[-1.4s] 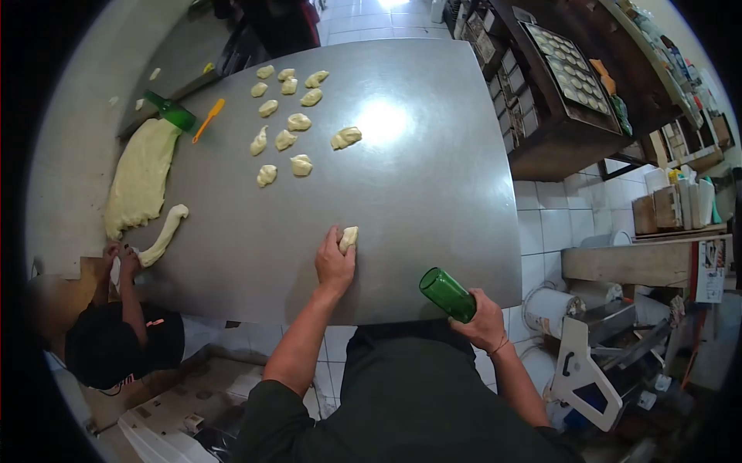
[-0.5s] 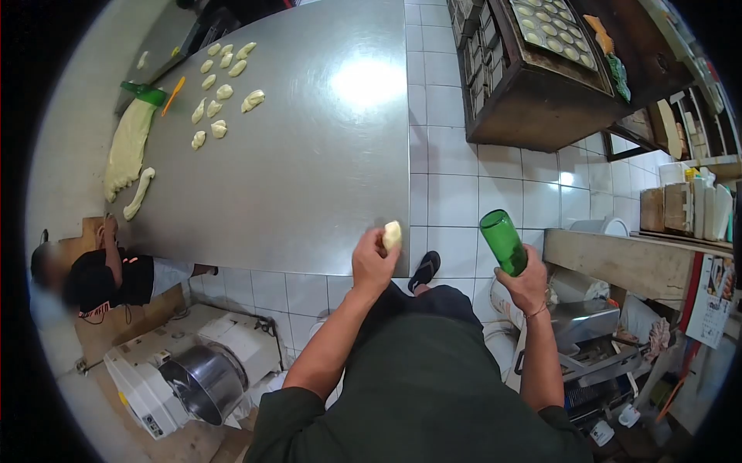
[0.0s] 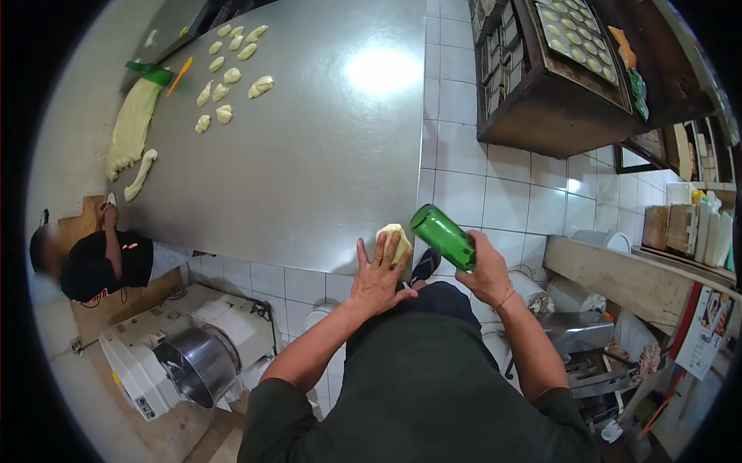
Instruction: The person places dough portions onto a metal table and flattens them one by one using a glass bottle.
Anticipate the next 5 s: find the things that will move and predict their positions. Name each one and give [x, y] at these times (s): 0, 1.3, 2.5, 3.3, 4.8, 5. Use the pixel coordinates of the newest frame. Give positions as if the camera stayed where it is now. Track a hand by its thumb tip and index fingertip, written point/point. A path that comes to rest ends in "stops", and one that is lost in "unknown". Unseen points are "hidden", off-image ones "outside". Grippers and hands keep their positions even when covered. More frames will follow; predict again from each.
green glass bottle: [443, 237] [391, 279] [387, 216] [430, 244] [361, 236] [374, 188]
pale dough portion: [394, 242] [397, 220] [382, 221] stops
pale dough portion: [261, 87] [261, 87] [281, 116] [351, 234] [352, 222] [350, 221]
left hand: [417, 293]/[406, 246] [383, 316]/[370, 281] [278, 120]/[268, 107] [362, 242]/[345, 218] [357, 250]/[345, 215] [367, 158]/[349, 126]
right hand: [459, 265]/[468, 236] [428, 278]/[429, 273] [382, 255]/[400, 238] [427, 279]/[443, 261] [395, 243]/[390, 228] [407, 195]/[405, 181]

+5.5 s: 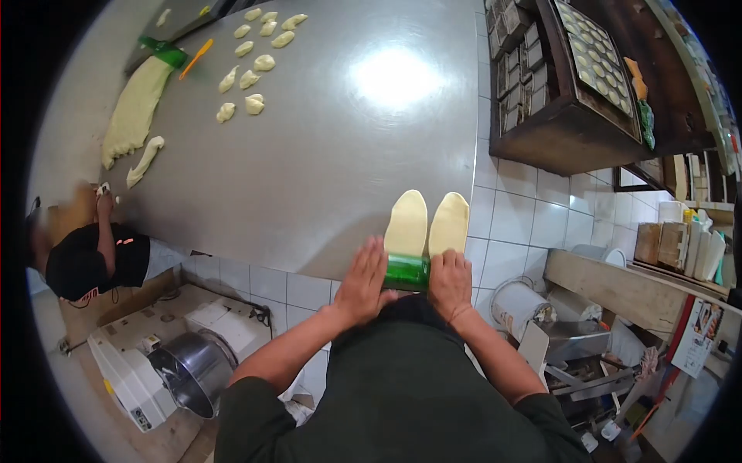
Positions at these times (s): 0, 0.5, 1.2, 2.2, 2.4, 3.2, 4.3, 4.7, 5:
green glass bottle: [405, 272] [377, 236] [420, 240] [374, 237] [381, 186] [332, 281] [403, 232] [359, 226] [329, 247]
pale dough portion: [254, 104] [254, 104] [346, 210] [367, 239] [361, 226] [360, 232] stops
pale dough portion: [225, 112] [225, 112] [225, 112] [225, 112] [225, 112] [225, 112] [322, 235] [323, 243] [330, 235]
left hand: [397, 291]/[385, 254] [255, 134]/[243, 131] [351, 216]/[338, 198] [371, 230]/[358, 195] [381, 138]/[358, 104] [251, 200]/[252, 194] [330, 250]/[309, 220] [338, 298]/[330, 246] [326, 246]/[315, 206]
right hand: [437, 271]/[437, 264] [407, 260]/[412, 256] [428, 276]/[439, 274] [408, 243]/[405, 232] [420, 194]/[418, 183] [371, 291]/[371, 283] [406, 275]/[415, 266] [381, 260]/[386, 246] [364, 250]/[363, 239]

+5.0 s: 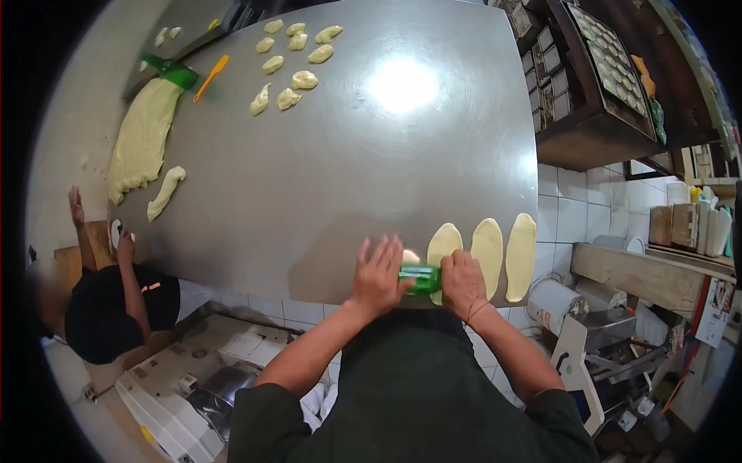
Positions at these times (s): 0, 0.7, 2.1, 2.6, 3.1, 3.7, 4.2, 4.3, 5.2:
green glass bottle: [416, 279] [409, 289] [432, 265] [429, 273] [377, 270] [368, 293] [344, 241] [340, 243] [400, 274]
pale dough portion: [288, 98] [288, 98] [338, 248] [367, 270] [371, 264] [367, 252] stops
pale dough portion: [260, 101] [260, 101] [260, 101] [260, 101] [260, 101] [260, 101] [260, 101] [262, 97] [326, 271]
left hand: [415, 279]/[399, 240] [406, 298]/[389, 261] [343, 258]/[327, 231] [398, 319]/[378, 275] [374, 265]/[358, 231] [360, 311]/[346, 272] [262, 123]/[244, 109] [270, 106]/[248, 92] [342, 281]/[318, 261]
right hand: [449, 277]/[449, 267] [439, 287]/[440, 282] [438, 296]/[450, 295] [440, 303]/[449, 297] [415, 270]/[411, 260] [404, 297]/[404, 290] [366, 276]/[372, 268] [355, 276]/[363, 271] [413, 310]/[421, 305]

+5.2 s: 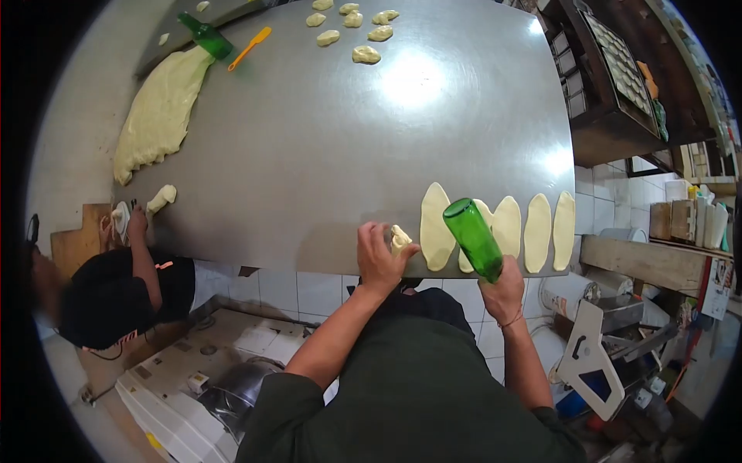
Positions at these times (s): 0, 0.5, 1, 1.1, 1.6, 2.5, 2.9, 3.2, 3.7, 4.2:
green glass bottle: [473, 240] [426, 234] [410, 171] [413, 180] [388, 273] [419, 220] [423, 244] [416, 247] [365, 225] [363, 223]
pale dough portion: [400, 238] [394, 246] [393, 212] [392, 212] [391, 223] stops
pale dough portion: [366, 54] [366, 54] [366, 54] [366, 54] [366, 54] [365, 124] [360, 241] [358, 239] [359, 230] [355, 221]
left hand: [413, 249]/[388, 229] [423, 295]/[394, 246] [413, 119]/[391, 89] [413, 130]/[391, 95] [341, 228]/[340, 216] [363, 127]/[357, 110] [372, 255]/[346, 233] [391, 287]/[371, 243] [362, 215]/[345, 183] [365, 199]/[337, 159]
right hand: [486, 274]/[495, 268] [461, 253]/[463, 242] [449, 183]/[447, 171] [449, 193]/[448, 183] [430, 280]/[430, 272] [428, 254]/[440, 252] [446, 277]/[454, 271] [440, 279]/[447, 270] [400, 227]/[397, 214] [394, 229]/[394, 223]

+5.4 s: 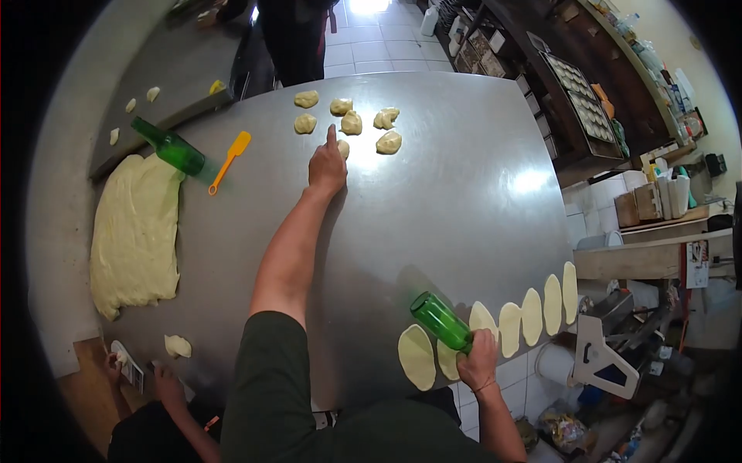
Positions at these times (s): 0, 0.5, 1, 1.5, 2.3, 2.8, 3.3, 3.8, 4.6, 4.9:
green glass bottle: [442, 323] [446, 338] [442, 360] [393, 369] [381, 405] [446, 326] [454, 336] [426, 363] [346, 343] [350, 370]
pale dough portion: [342, 149] [369, 342] [380, 369] [385, 366] [379, 365] stops
pale dough portion: [388, 142] [388, 142] [388, 142] [388, 142] [388, 142] [392, 141] [354, 257] [342, 382] [341, 371] [342, 379]
left hand: [347, 161]/[327, 127] [379, 356]/[348, 336] [418, 396]/[389, 373] [392, 366]/[368, 340] [368, 419]/[360, 403] [404, 153]/[374, 122] [363, 266]/[331, 239] [360, 392]/[328, 381] [332, 311]/[302, 288] [341, 349]/[306, 327]
right hand: [467, 350]/[472, 339] [473, 360]/[476, 351] [468, 376]/[470, 367] [421, 361]/[418, 354] [419, 396]/[418, 390] [459, 357]/[467, 352] [464, 367]/[473, 361] [446, 386]/[451, 377] [381, 337]/[375, 327] [381, 359]/[378, 353]

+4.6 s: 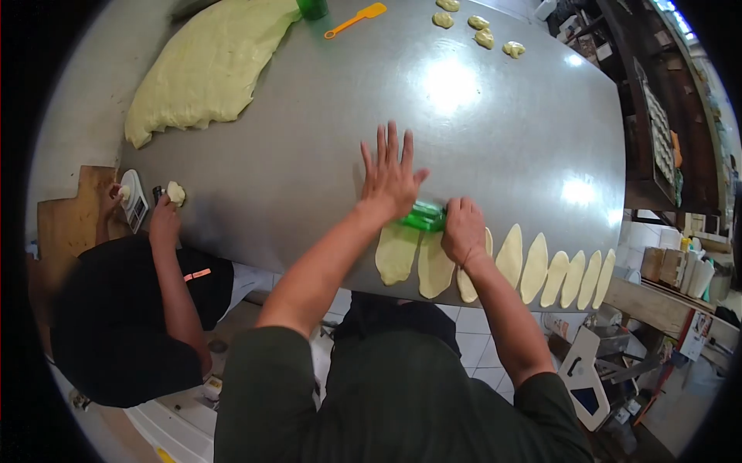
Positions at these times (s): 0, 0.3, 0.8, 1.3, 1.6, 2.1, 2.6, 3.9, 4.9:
green glass bottle: [420, 214] [414, 243] [415, 298] [526, 252] [520, 235] [532, 239] [530, 251] [374, 227] [482, 208]
pale dough portion: [514, 49] [514, 49] [514, 49] [514, 49] [514, 49] [531, 55] [383, 186] [350, 249] [375, 244]
left hand: [427, 170]/[407, 135] [423, 209]/[401, 168] [403, 270]/[392, 249] [523, 95]/[507, 69] [526, 69]/[514, 49] [534, 55]/[524, 29] [388, 191]/[367, 167] [375, 204]/[360, 167] [429, 118]/[419, 112]
right hand: [452, 226]/[452, 212] [444, 248]/[445, 239] [454, 310]/[457, 301] [528, 288]/[536, 284] [527, 272]/[537, 267] [535, 275]/[546, 270] [534, 286]/[543, 279] [405, 237]/[403, 226] [489, 235]/[502, 215]

